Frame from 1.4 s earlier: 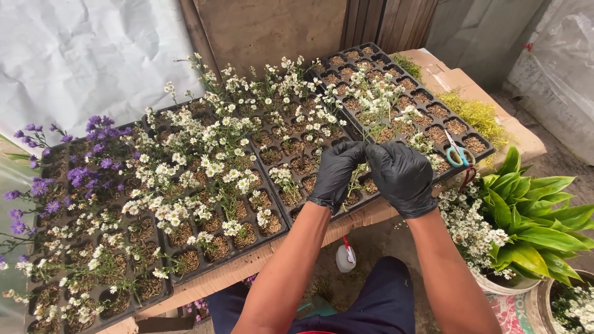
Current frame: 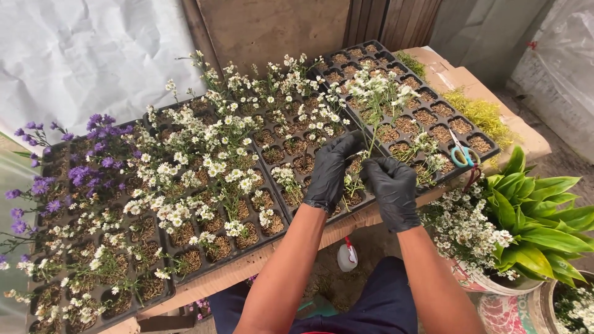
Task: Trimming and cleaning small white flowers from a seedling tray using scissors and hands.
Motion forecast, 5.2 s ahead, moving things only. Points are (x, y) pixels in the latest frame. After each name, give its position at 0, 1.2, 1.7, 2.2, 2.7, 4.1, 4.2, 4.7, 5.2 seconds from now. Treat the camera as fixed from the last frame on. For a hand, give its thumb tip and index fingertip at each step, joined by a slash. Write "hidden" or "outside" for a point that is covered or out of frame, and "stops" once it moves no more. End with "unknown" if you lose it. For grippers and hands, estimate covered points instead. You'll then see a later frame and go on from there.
long branched white flower stem: (376, 119) (390, 94) stops
small white flower sprig: (418, 146) (418, 146) (420, 138) (423, 130) (426, 123) (411, 121) (411, 122) (394, 145) (392, 148)
left hand: (370, 148)/(369, 135) (295, 308)/(301, 304) (290, 306)/(296, 305) stops
right hand: (366, 159)/(362, 164) (470, 135)/(462, 149) (415, 148)/(400, 142) (411, 141)/(407, 141) (445, 112)/(449, 118) (424, 113)/(419, 119) (420, 114)/(418, 121) (407, 136)/(400, 131) (406, 145)/(411, 152)

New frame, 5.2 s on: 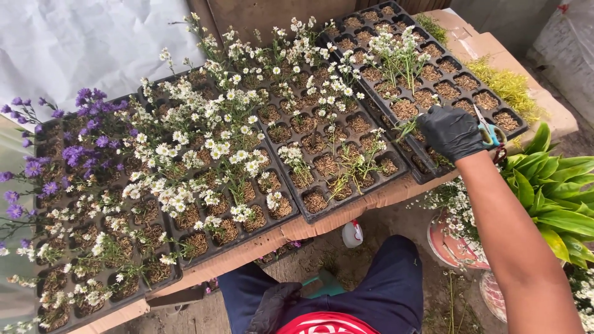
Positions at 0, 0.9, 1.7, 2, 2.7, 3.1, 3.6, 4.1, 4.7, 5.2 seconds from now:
small white flower sprig: (409, 126) hidden (394, 187) (372, 231) (333, 243) (329, 239) (335, 241) stops
left hand: (297, 286)/(301, 287) (298, 286)/(301, 286) (315, 285)/(321, 271) (334, 266)/(328, 241) (322, 247)/(324, 241) (317, 241)/(323, 237) (323, 238)/(329, 238) stops
right hand: (423, 123)/(428, 131) (447, 93)/(445, 88) (409, 185)/(406, 184) (383, 229)/(378, 227) (341, 240)/(338, 237) (342, 249)/(341, 232) (362, 235)/(357, 240) (349, 248)/(355, 223) (341, 241)/(334, 233) (371, 232)/(366, 230)

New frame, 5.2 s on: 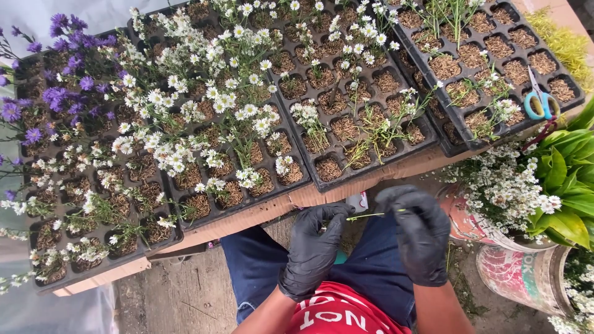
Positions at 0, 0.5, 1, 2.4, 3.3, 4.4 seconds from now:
small white flower sprig: (353, 218) (351, 216) (349, 214) (388, 240) (362, 222) (366, 230)
left hand: (341, 213)/(348, 211) (339, 213)/(344, 209) (336, 210)/(344, 207) (409, 216)/(404, 225) (382, 191)/(383, 201) (378, 201)/(378, 196)
right hand: (398, 210)/(393, 208) (353, 218)/(352, 215) (378, 217)/(380, 216) (403, 205)/(399, 210) (376, 214)/(373, 210) (369, 210)/(368, 207)

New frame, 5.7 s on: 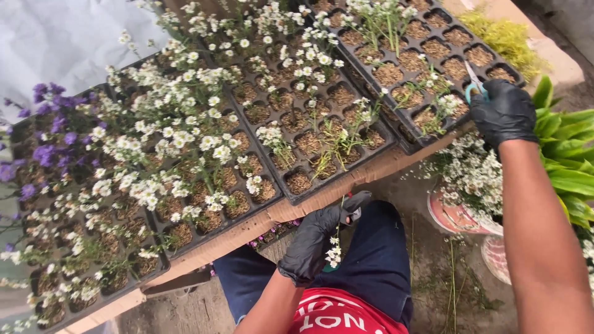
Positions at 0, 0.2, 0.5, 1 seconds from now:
blue-handled scissors: (475, 83) (475, 83) (487, 78) (411, 190)
small white flower sprig: (337, 239) (331, 242) (339, 241) (354, 243)
left hand: (349, 219)/(356, 213) (338, 206)/(350, 211) (340, 208)/(350, 221) (362, 218)/(374, 228)
right hand: (473, 93)/(482, 85) (473, 88)/(479, 87) (489, 89)/(499, 77) (403, 205)/(408, 181)

